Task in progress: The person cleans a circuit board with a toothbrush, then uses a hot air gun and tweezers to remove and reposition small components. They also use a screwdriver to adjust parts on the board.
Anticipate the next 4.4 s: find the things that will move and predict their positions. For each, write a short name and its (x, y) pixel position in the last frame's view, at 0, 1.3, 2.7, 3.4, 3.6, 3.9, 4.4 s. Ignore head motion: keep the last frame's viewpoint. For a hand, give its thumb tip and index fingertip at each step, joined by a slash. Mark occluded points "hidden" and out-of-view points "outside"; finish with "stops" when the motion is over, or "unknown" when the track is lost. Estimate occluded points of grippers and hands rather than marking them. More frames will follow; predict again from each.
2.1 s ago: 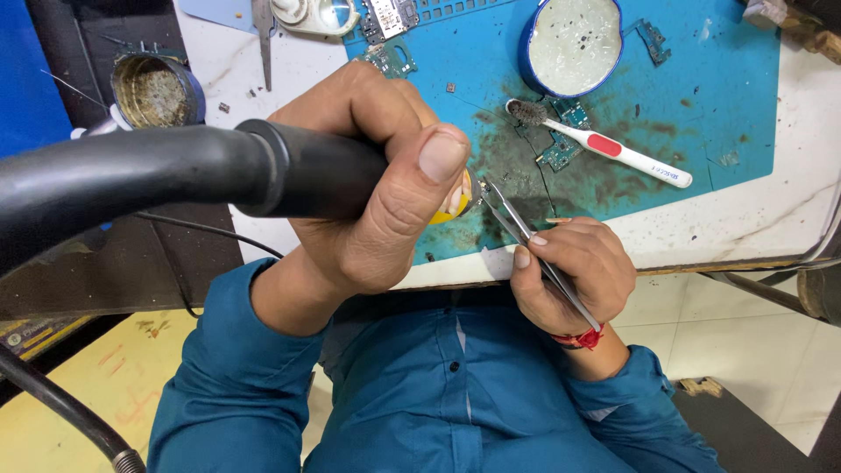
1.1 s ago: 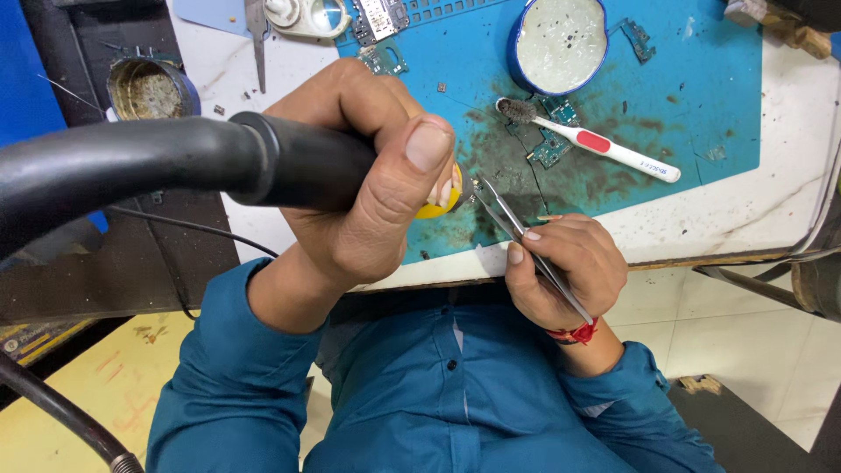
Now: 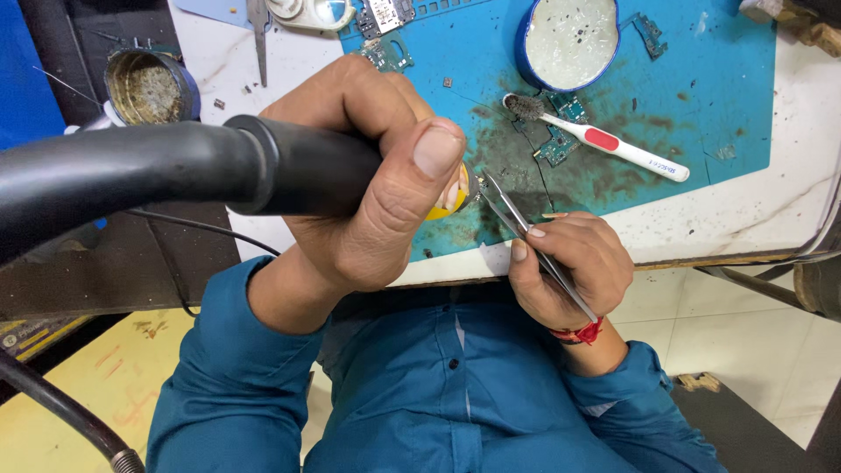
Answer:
black and yellow hot air gun: (335, 172) outside outside stops
metal tweezers: (536, 247) (560, 261) (546, 266) (530, 263) (530, 262) (527, 253) (526, 252)
blue circuit board: hidden (421, 176) (426, 169) (414, 146) stops
left hand: (447, 137)/(408, 175) outside (415, 206)/(375, 155) (412, 232)/(419, 212) (418, 238)/(425, 215) (424, 239)/(431, 212) (431, 240)/(435, 215)
right hand: (521, 234)/(537, 234) (543, 242)/(557, 239) (532, 253)/(548, 249) (511, 248)/(527, 245) stops

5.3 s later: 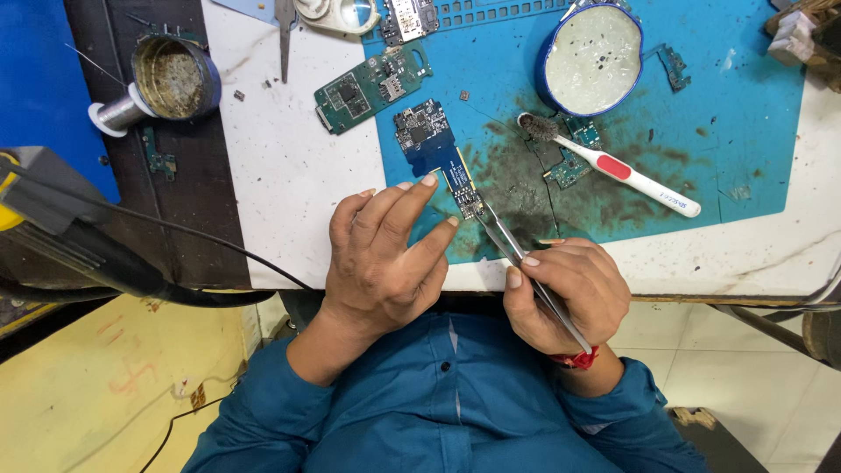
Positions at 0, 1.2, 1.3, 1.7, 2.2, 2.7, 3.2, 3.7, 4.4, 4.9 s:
metal tweezers: (532, 277) (527, 277) (527, 276) (528, 277) (527, 277) (528, 277) (527, 276) (536, 276) (515, 330) (350, 303)
left hand: (441, 247)/(451, 222) (443, 247)/(450, 222) (444, 247)/(450, 222) (443, 248)/(449, 223) (443, 247)/(450, 223) (443, 247)/(450, 222) (443, 247)/(449, 222) (437, 242)/(447, 217) (480, 325)/(507, 302) (390, 300)/(375, 284)
right hand: (514, 262)/(532, 262) (509, 264)/(527, 263) (508, 263)/(526, 263) (507, 261)/(526, 261) (506, 262)/(524, 261) (507, 261)/(526, 261) (508, 263)/(526, 262) (518, 262)/(536, 263) (494, 338)/(532, 323) unknown

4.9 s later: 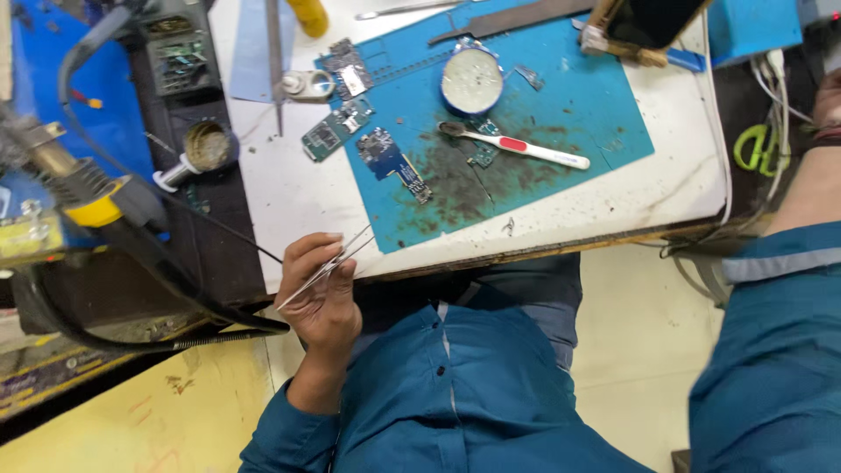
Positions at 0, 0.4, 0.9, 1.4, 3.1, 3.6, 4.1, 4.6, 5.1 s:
metal tweezers: (323, 269) (328, 198) (354, 195) (362, 190) (297, 176) stops
green-handled screwdriver-like soldering tool: hidden hidden (488, 258) (473, 243) (473, 238) (472, 242) (477, 239) stops
left hand: (353, 261)/(339, 248) (356, 201)/(345, 189) (374, 191)/(365, 185) (380, 184)/(370, 177) unknown

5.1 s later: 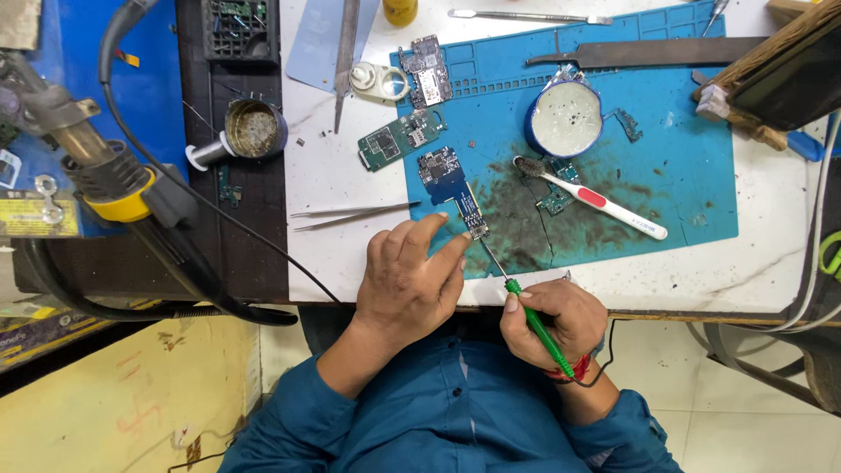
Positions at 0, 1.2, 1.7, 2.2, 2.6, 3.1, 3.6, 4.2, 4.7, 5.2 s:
metal tweezers: (353, 213) (353, 213) (353, 213) (353, 213) (353, 213) (353, 213) (366, 226) (372, 245) (371, 236) (367, 225)
blue circuit board: (451, 188) (451, 188) (451, 188) (451, 188) (451, 188) (451, 188) (461, 206) (462, 220) (463, 217) (472, 212)
green-handled screwdriver-like soldering tool: (527, 310) (525, 310) (524, 311) (522, 309) (522, 309) (531, 315) (531, 295) (510, 275) (511, 271) (531, 248)
left hand: (461, 266)/(464, 238) (461, 263)/(466, 233) (461, 264)/(468, 235) (461, 264)/(466, 234) (461, 263)/(466, 233) (459, 266)/(461, 236) (382, 240)/(383, 216) (390, 252)/(383, 240) (402, 238)/(399, 223) (403, 227)/(401, 210)
right hand: (514, 293)/(528, 297) (513, 295)/(525, 297) (511, 296)/(523, 298) (510, 296)/(521, 298) (509, 295)/(520, 298) (519, 299)/(531, 302) (496, 288)/(513, 261) (482, 285)/(493, 254) (476, 284)/(491, 249) (503, 260)/(513, 225)

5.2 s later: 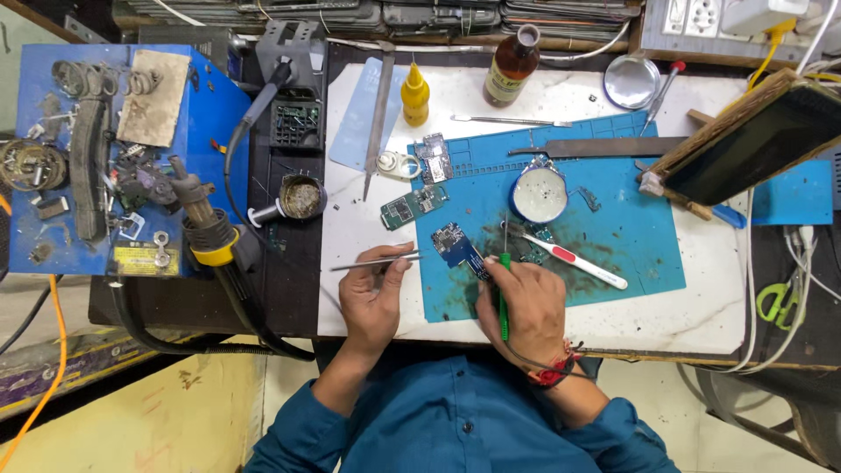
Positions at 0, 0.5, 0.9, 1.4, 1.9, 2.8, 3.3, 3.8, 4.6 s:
metal tweezers: (377, 261) (402, 259) stops
green-handled screwdriver-like soldering tool: (505, 281) (492, 312) (493, 302) (488, 302) stops
left hand: (405, 263)/(404, 250) (425, 258)/(426, 247) stops
right hand: (484, 292)/(490, 262) (482, 306)/(490, 294) (480, 300)/(486, 287) (476, 302)/(482, 288) stops

